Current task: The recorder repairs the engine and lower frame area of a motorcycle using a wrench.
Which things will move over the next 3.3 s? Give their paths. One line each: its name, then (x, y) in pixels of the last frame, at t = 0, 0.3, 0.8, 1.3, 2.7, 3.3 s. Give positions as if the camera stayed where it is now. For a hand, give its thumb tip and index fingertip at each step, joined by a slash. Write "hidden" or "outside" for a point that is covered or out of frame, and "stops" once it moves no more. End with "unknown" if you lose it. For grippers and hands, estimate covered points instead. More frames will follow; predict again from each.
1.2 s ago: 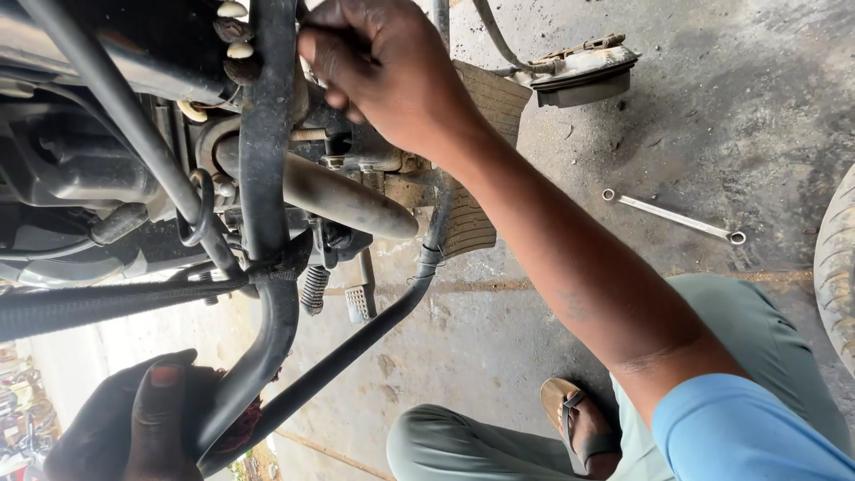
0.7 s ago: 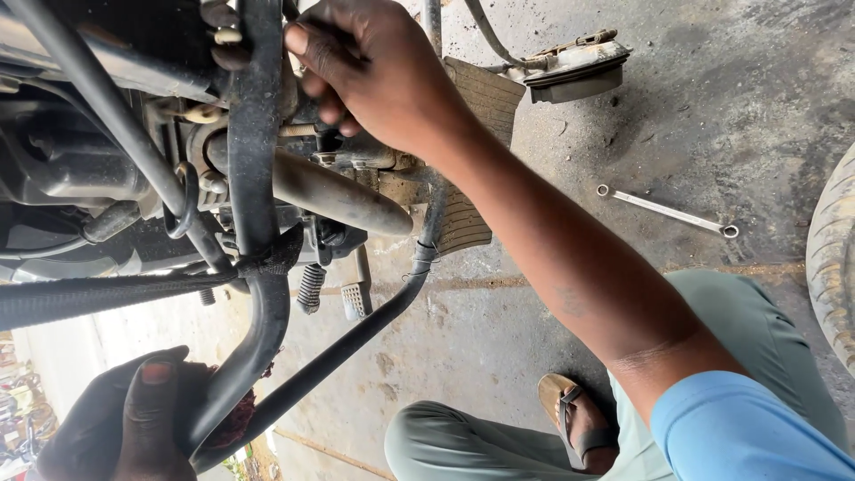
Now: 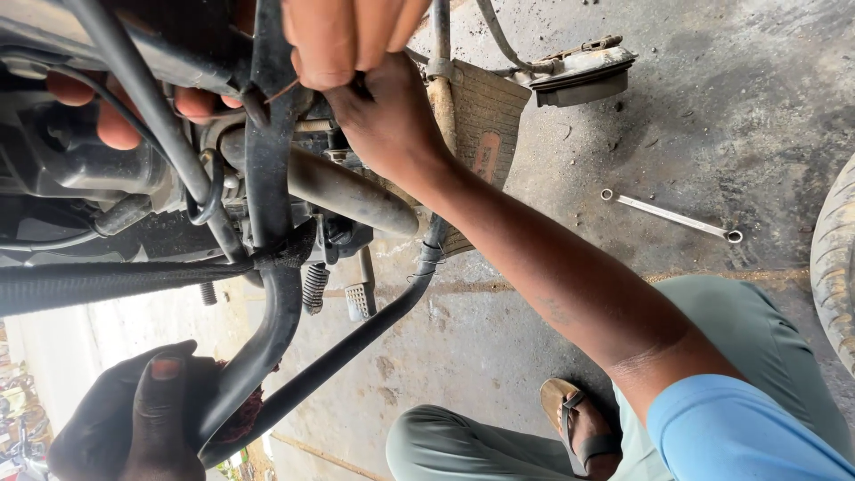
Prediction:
dark red cloth rag: (240, 417) (241, 415) (242, 417) (237, 419) (116, 441) outside
left hand: (169, 349)/(180, 355) (172, 350)/(185, 351) (182, 353)/(189, 354) (177, 353)/(185, 351) outside/(110, 480) outside
right hand: (326, 76)/(334, 91) (322, 57)/(323, 61) (322, 62)/(330, 68) (339, 52)/(338, 54) (713, 101)/(724, 81) (536, 421)/(516, 385)

